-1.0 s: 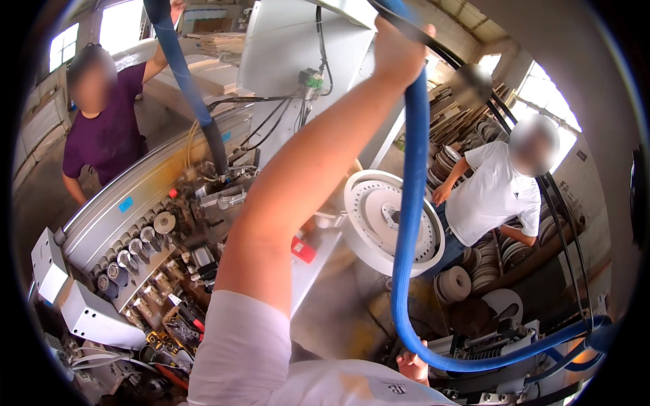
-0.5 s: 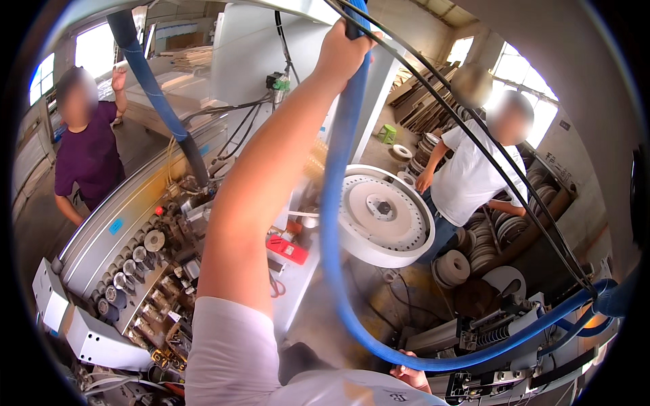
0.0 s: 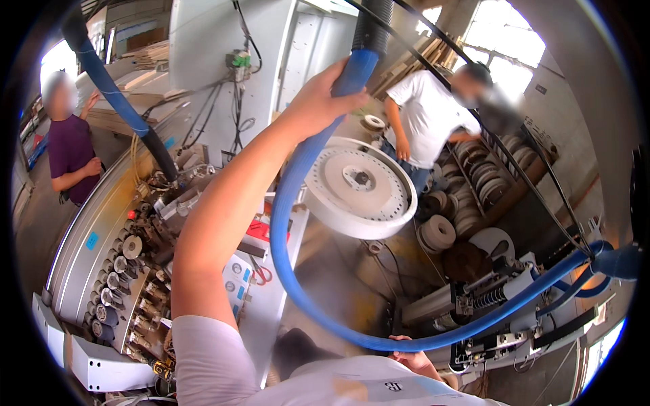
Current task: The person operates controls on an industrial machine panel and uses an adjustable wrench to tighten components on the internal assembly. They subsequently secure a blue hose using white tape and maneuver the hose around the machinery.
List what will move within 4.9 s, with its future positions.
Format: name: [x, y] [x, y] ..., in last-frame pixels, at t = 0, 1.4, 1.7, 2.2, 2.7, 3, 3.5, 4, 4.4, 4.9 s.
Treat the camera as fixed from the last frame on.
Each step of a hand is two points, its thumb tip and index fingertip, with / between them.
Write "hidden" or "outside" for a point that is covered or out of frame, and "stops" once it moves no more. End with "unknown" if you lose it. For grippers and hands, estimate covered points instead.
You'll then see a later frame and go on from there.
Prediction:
blue hose with black end: [335, 328] [346, 313] [355, 269] [384, 226] [385, 218] [382, 223] [355, 240] [374, 234] [425, 236] [425, 236]
left hand: [369, 101]/[360, 65] [423, 227]/[420, 228] [436, 199]/[429, 202] [431, 187]/[427, 189] [415, 189]/[413, 187] [409, 187]/[407, 186] [412, 185]/[411, 184] [413, 181]/[417, 174] [428, 201]/[434, 197] [388, 274]/[388, 274]
right hand: [397, 354]/[397, 339] [399, 363]/[400, 354] [399, 331]/[403, 321] [417, 275]/[417, 267] [429, 237]/[429, 232] [425, 243]/[425, 236] [433, 254]/[434, 252] [500, 246]/[507, 254] [507, 247]/[514, 250] [510, 256]/[515, 256]

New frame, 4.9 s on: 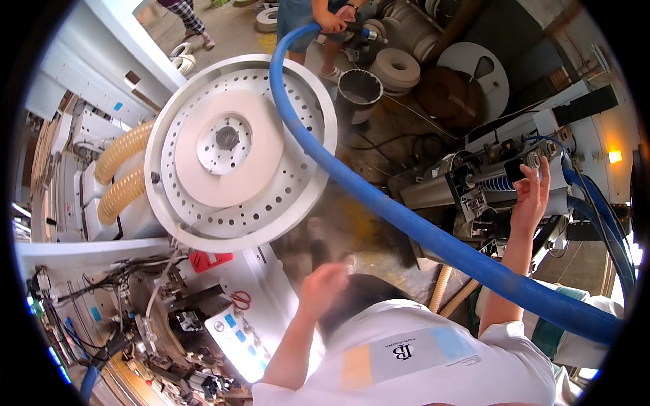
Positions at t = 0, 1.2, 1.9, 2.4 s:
left hand: [342, 278]/[344, 270] [317, 308]/[319, 300] [313, 306]/[313, 299] [272, 310]/[271, 303]
right hand: [535, 170]/[540, 157] [462, 268]/[461, 252] [432, 298]/[430, 297] [421, 277]/[432, 276]

